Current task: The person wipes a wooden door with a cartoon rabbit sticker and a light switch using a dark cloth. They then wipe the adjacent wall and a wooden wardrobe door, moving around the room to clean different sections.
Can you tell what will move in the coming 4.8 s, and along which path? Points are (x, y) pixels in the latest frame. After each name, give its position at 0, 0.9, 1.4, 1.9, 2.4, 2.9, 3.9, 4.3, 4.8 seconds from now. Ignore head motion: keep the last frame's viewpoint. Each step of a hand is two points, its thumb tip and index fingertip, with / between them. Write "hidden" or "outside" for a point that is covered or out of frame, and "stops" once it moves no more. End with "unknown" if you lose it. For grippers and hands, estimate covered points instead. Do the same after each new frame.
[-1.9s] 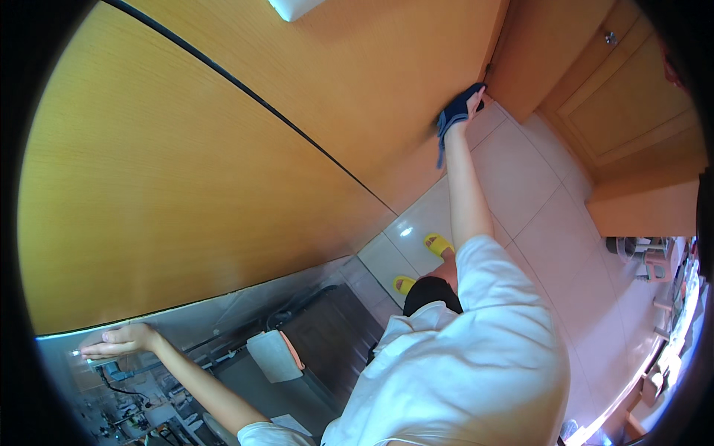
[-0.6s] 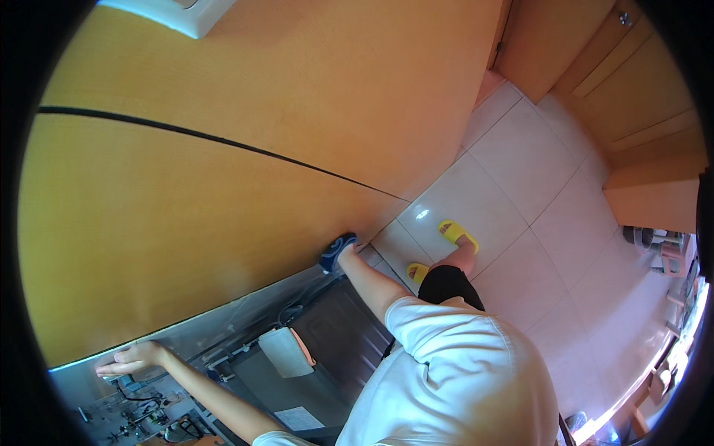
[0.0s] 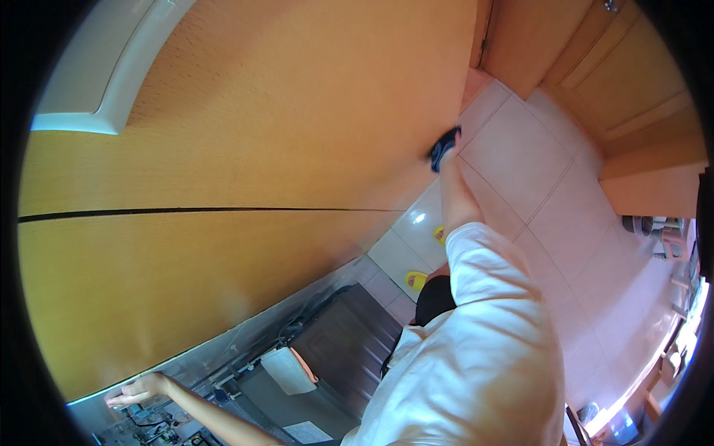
dark blue cloth: (443, 146) (413, 84) (370, 64) (80, 308) (276, 261) hidden (44, 283) hidden (505, 130)
right hand: (459, 132)/(446, 122) (410, 72)/(440, 44) (339, 66)/(378, 6) (109, 319)/(86, 348) (253, 246)/(243, 259) unknown

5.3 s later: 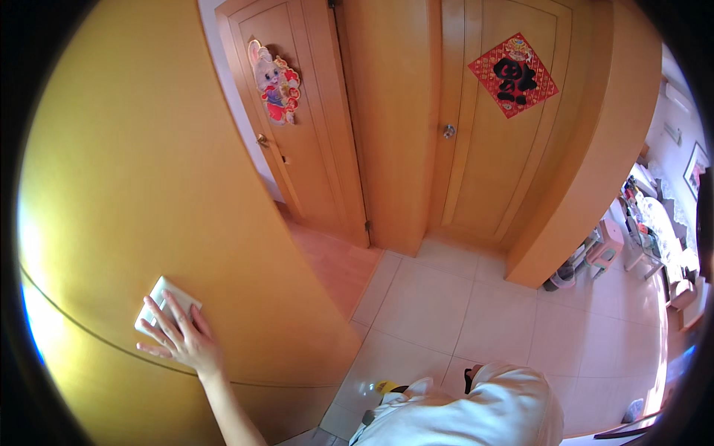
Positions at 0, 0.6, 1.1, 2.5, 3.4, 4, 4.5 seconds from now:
dark blue cloth: (404, 324) (439, 341) (422, 371) (506, 230) (390, 106) (369, 29) (410, 43)
left hand: (190, 303)/(162, 291) (200, 308)/(162, 291) (400, 363)/(392, 333) (489, 241)/(487, 236) (411, 114)/(400, 111) (396, 35)/(378, 16) (422, 61)/(424, 36)
right hand: (461, 374)/(470, 374) (432, 329)/(436, 330) (436, 328)/(407, 341) (515, 214)/(510, 211) (459, 141)/(457, 139) (441, 89)/(438, 85) (444, 95)/(439, 90)

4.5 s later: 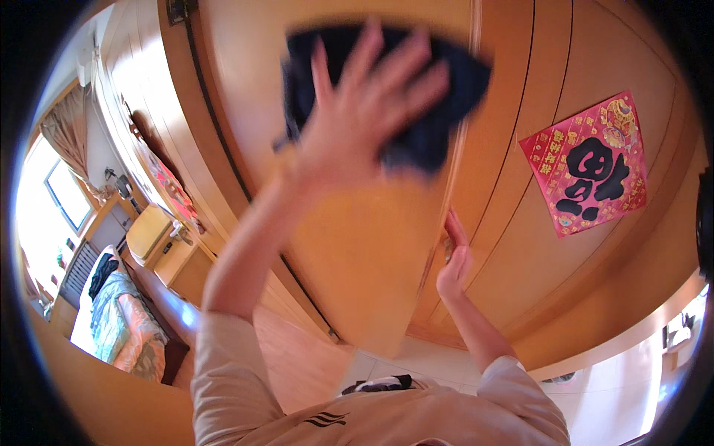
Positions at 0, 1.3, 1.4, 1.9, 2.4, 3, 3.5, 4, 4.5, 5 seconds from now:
dark blue cloth: (382, 98) (393, 235) (388, 137) (392, 297) (262, 209) (300, 150) (336, 279) (334, 280) (336, 279) (355, 284)
left hand: (420, 161)/(434, 75) (404, 265)/(436, 233) (414, 194)/(425, 125) (400, 321)/(418, 295) (285, 198)/(248, 193) (365, 167)/(305, 112) (360, 284)/(331, 276) stops
right hand: (463, 244)/(449, 215) (487, 288)/(465, 282) (489, 285)/(466, 280) (481, 305)/(461, 305) (480, 301)/(460, 302) (468, 300)/(447, 301) (481, 321)/(464, 322) stops

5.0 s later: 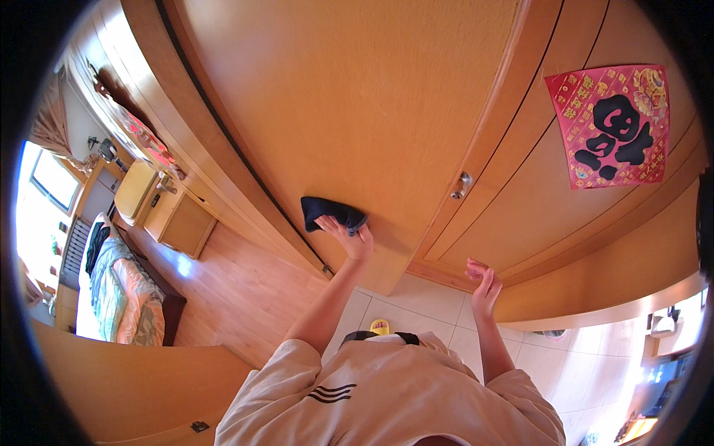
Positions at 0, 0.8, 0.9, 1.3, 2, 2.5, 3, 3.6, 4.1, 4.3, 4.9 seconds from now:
dark blue cloth: (355, 219) (390, 228) (378, 216) (294, 134) (292, 148) (406, 101) (310, 152) (361, 215) (347, 105) (381, 203) (303, 147)
right hand: (489, 269)/(470, 267) (489, 270)/(470, 270) (491, 271)/(473, 270) (493, 267)/(474, 268) (491, 275)/(472, 273) (492, 278)/(473, 275) (495, 283)/(477, 281) (499, 291)/(482, 290) (494, 287)/(477, 285) (490, 288)/(474, 286) (499, 291)/(483, 290)

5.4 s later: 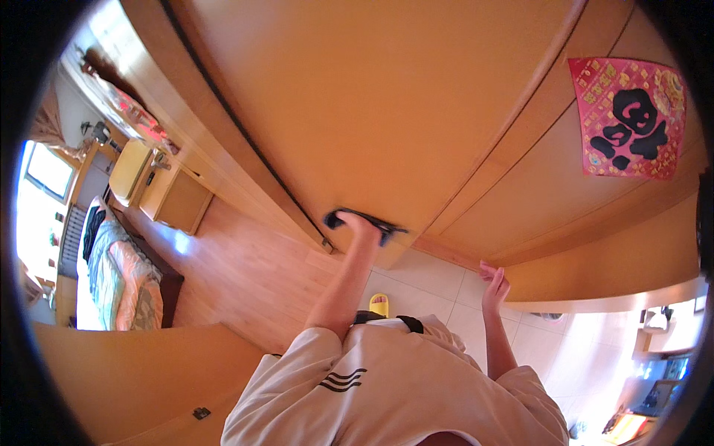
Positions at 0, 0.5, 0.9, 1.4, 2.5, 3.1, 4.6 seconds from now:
dark blue cloth: (364, 224) (357, 212) (273, 234) (297, 244) (128, 246) (104, 227) (84, 344)
left hand: (338, 205)/(359, 190) (328, 203)/(343, 195) (241, 244)/(252, 218) (299, 257)/(292, 242) (125, 259)/(118, 263) (104, 235)/(94, 232) (78, 349)/(79, 355)
right hand: (501, 269)/(483, 269) (479, 243)/(455, 243) (381, 244)/(358, 237) (325, 243)/(314, 227) (128, 233)/(131, 221) (113, 216)/(109, 215) (83, 346)/(85, 351)

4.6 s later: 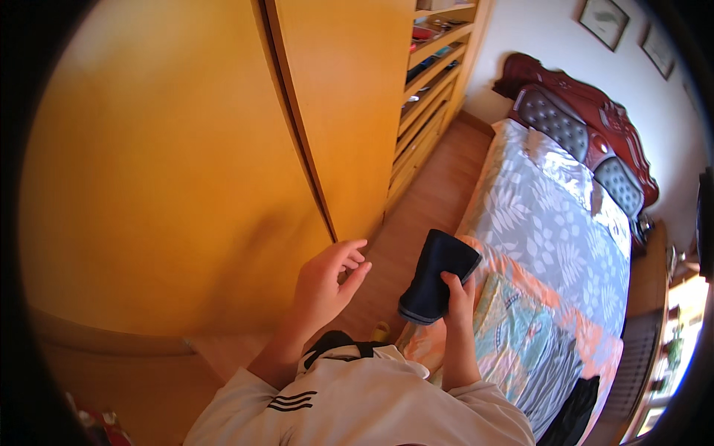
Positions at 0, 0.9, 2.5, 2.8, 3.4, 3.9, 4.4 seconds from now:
dark blue cloth: (438, 277) (404, 192) hidden outside outside (337, 81) outside
left hand: (367, 267)/(363, 245) (325, 155)/(330, 136) (307, 134)/(316, 133) (308, 133)/(318, 133) (310, 136)/(319, 133) (309, 139)/(316, 137) (303, 137)/(313, 136)
right hand: (441, 272)/(447, 256) (400, 190)/(400, 166) unknown

